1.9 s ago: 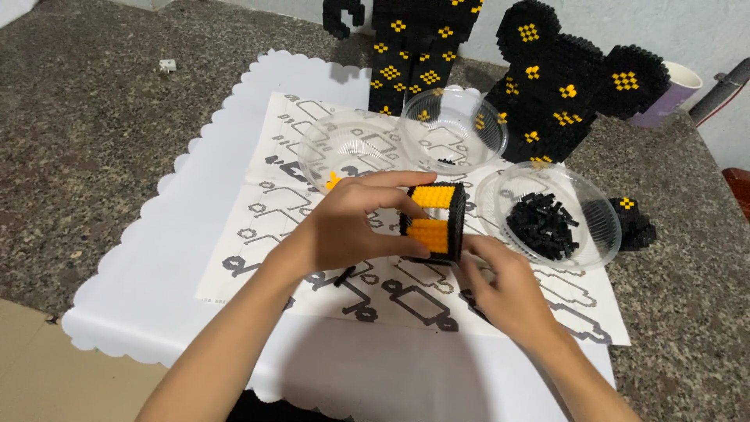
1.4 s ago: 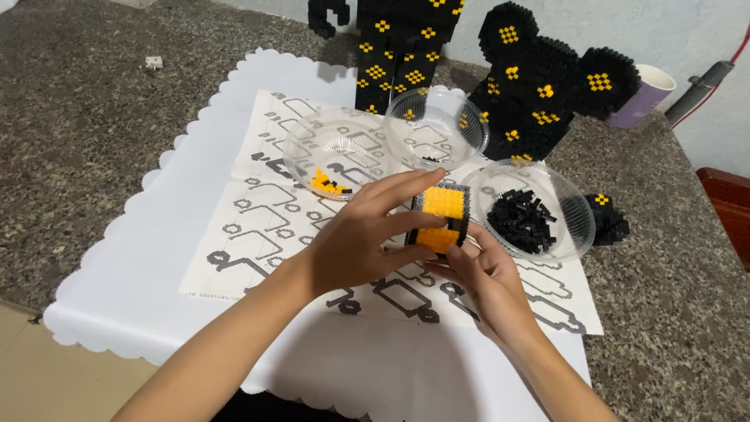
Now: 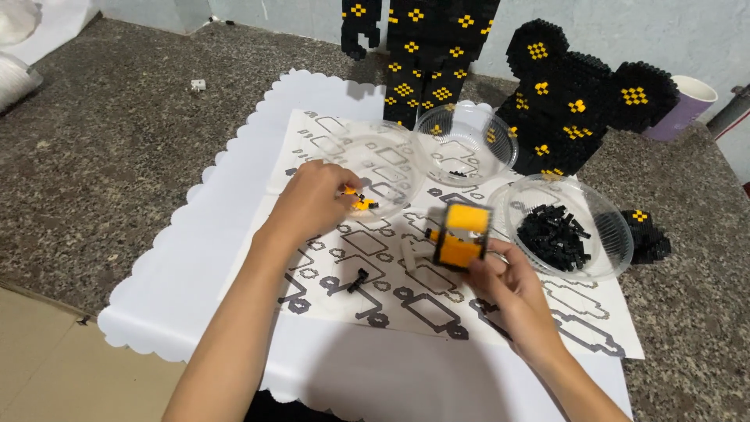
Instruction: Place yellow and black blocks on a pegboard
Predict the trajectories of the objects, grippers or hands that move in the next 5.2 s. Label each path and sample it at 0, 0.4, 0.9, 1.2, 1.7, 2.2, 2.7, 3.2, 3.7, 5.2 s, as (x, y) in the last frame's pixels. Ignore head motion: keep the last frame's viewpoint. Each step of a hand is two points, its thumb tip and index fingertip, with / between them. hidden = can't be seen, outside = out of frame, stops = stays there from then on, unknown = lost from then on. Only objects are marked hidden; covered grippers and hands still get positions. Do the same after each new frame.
black and yellow block assembly: (463, 237) (435, 252) (440, 253) (439, 254) (437, 252) (440, 250) (442, 250) (442, 247) (434, 266) (457, 260)
clear plastic bowl of yellow blocks: (370, 168) (359, 169) (358, 172) (353, 172) (346, 169) (333, 161) (326, 170) (327, 165) stops
left hand: (340, 196)/(360, 190) (332, 208)/(361, 196) (331, 205)/(361, 192) (337, 199)/(357, 201) (319, 196)/(348, 191) (345, 169)/(349, 159) (322, 194)/(344, 191) (308, 198)/(340, 183) (324, 194)/(343, 195) (435, 259)/(449, 255)
right hand: (477, 268)/(473, 244) (449, 281)/(447, 251) (451, 290)/(455, 253) (451, 289)/(453, 253) (449, 290)/(452, 252) (450, 283)/(449, 252) (452, 282)/(449, 255) (453, 275)/(455, 231) (447, 292)/(459, 244) (460, 290)/(453, 258)

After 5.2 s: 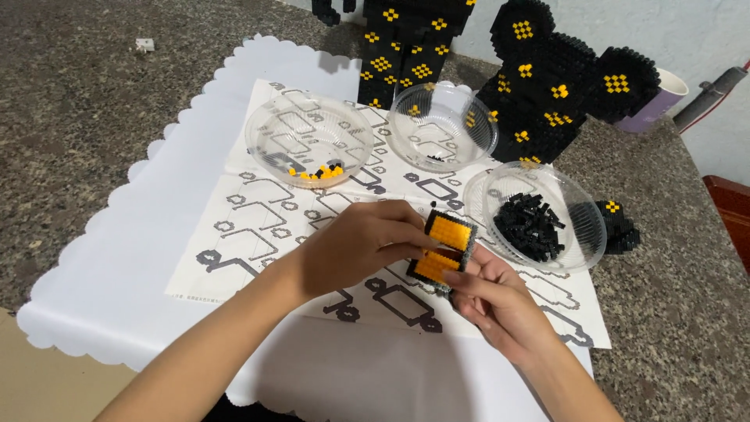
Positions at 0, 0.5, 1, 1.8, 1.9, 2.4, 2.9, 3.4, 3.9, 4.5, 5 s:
black and yellow block assembly: (443, 250) (454, 243) (452, 243) (451, 244) (451, 243) (452, 244) (451, 244) (453, 242) (454, 241) (457, 241) (450, 218)
left hand: (423, 249)/(437, 246) (426, 246)/(436, 239) (430, 249)/(438, 240) (429, 245)/(436, 239) (428, 247)/(437, 240) (429, 248)/(438, 244) (434, 247)/(444, 242) (432, 244)/(445, 236) (435, 244)/(428, 221) (439, 246)/(434, 228) (439, 250)/(442, 221)
right hand: (446, 281)/(439, 248) (451, 275)/(457, 252) (453, 274)/(454, 252) (455, 276)/(448, 238) (453, 273)/(447, 234) (452, 272)/(445, 233) (455, 272)/(447, 234) (458, 268)/(449, 231) (460, 268)/(450, 236) (462, 268)/(456, 246) (477, 255)/(496, 222)

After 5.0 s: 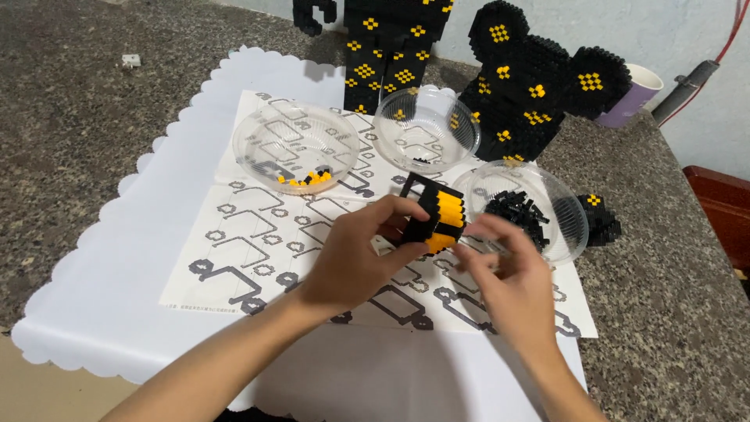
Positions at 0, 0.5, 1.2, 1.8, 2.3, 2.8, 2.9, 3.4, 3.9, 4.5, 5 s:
black and yellow block assembly: (431, 216) (441, 223) (440, 228) (432, 251) (432, 257) (440, 270) stops
small white plastic hammer: hidden hidden hidden hidden hidden (409, 232) (405, 233) (398, 195) (399, 234) (421, 237) (425, 240)
left hand: (422, 247)/(423, 219) (430, 249)/(438, 223) (433, 247)/(440, 222) (418, 242)/(432, 225) (426, 255)/(433, 237) (407, 233)/(409, 213) (404, 237)/(403, 222) (398, 200)/(404, 203) (376, 281)/(433, 225) (397, 243)/(408, 238) (398, 242)/(400, 254)
right hand: (459, 251)/(477, 218) (458, 257)/(464, 257) (459, 255)/(465, 251) (488, 220)/(483, 228) (468, 228)/(467, 233) (444, 253)/(446, 241) (451, 252)/(452, 241) (465, 262)/(461, 228) (449, 277)/(449, 241) stops

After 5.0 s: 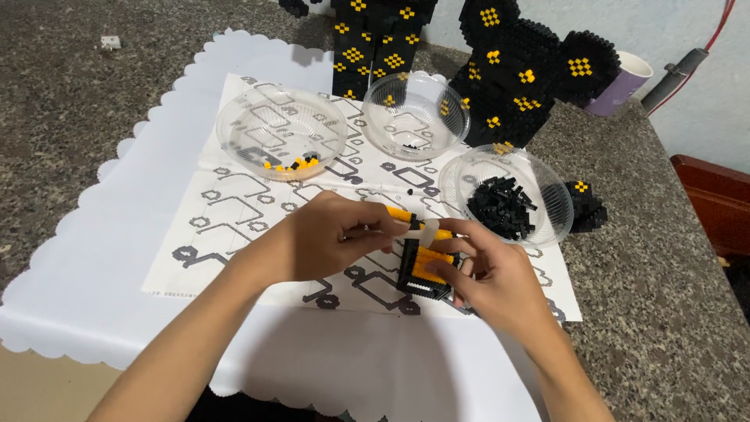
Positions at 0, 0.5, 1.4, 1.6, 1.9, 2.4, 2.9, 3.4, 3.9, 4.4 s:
small white plastic hammer: (416, 233) (418, 233) (415, 237) (415, 220) (371, 205) hidden hidden hidden hidden (361, 186)
yellow block strip with black ends: (401, 216) (401, 216) (401, 216) (401, 216) (401, 216) (401, 216) (403, 192) (435, 231) (434, 235) (425, 235)
left hand: (388, 235)/(390, 247) (390, 236)/(390, 246) (388, 239)/(389, 252) (389, 227)/(393, 234) (360, 215)/(369, 213) (383, 222)/(391, 212) (400, 195)/(400, 193) (423, 234)/(428, 226) (425, 242)/(425, 235) (411, 234)/(408, 222)
right hand: (438, 272)/(439, 228) (436, 270)/(439, 233) (435, 268)/(438, 233) (435, 268)/(436, 230) (468, 240)/(461, 213) (456, 255)/(456, 215) (430, 272)/(440, 228) (455, 265)/(453, 221) (456, 256)/(450, 226) (451, 252)/(448, 235)

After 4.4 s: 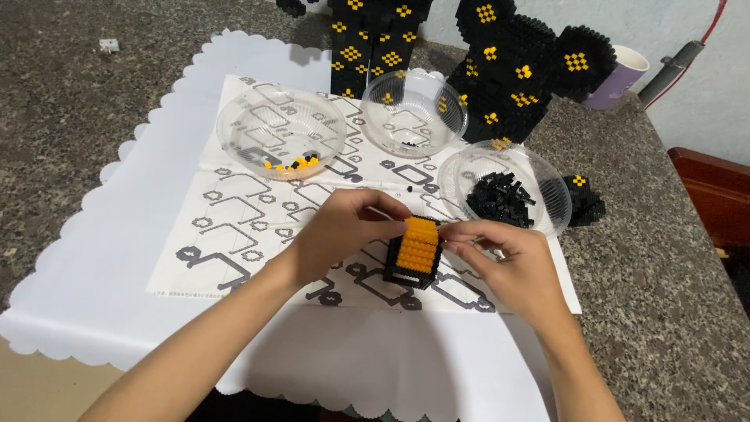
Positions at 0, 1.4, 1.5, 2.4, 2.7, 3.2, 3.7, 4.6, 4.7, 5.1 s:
black and yellow block assembly: (415, 252) (411, 245) (410, 245) (402, 197) (396, 235) (408, 239) (399, 248) (423, 245) (417, 249) (404, 239)
clear plastic bowl of yellow blocks: (280, 134) (280, 134) (280, 134) (280, 134) (280, 134) (280, 134) (280, 134) (302, 153) (301, 161) (268, 165)
yellow block strip with black ends: (422, 231) (416, 226) (415, 226) (389, 178) (397, 211) (412, 215) (402, 240) (431, 239) (426, 238) (413, 227)
left hand: (409, 231)/(406, 219) (405, 226)/(401, 218) (404, 227)/(400, 217) (399, 212)/(392, 163) (392, 237)/(413, 194) (392, 235)/(397, 221) (324, 157)/(342, 171) (291, 200)/(327, 174) (303, 197)/(325, 174) (305, 170)/(311, 158)
right hand: (449, 248)/(445, 231) (440, 235)/(434, 230) (439, 235)/(433, 231) (442, 243)/(416, 214) (416, 249)/(441, 198) (421, 257)/(443, 201) (402, 285)/(419, 211) (433, 276)/(437, 213) (430, 282)/(440, 215) (511, 216)/(517, 199)

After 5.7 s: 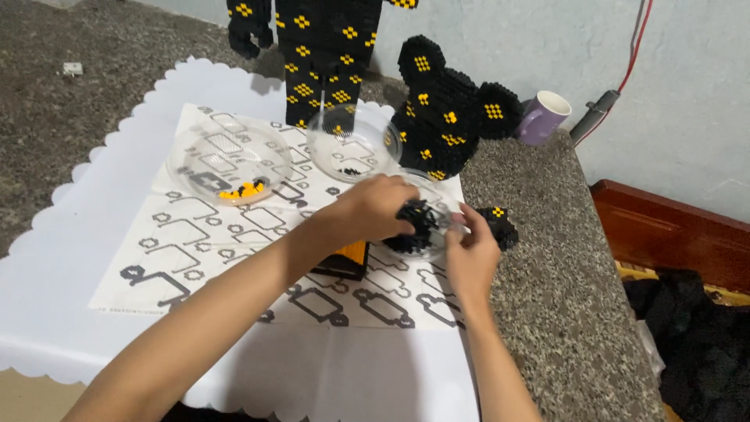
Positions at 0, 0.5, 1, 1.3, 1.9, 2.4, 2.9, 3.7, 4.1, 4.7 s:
left hand: (412, 231)/(417, 200) (409, 202)/(416, 205) (396, 226)/(417, 214) (393, 211)/(409, 215) (411, 217)/(415, 212) (398, 216)/(411, 219) (398, 222)/(404, 218) (395, 197)/(418, 199) (400, 245)/(422, 241) (413, 232)/(421, 232)

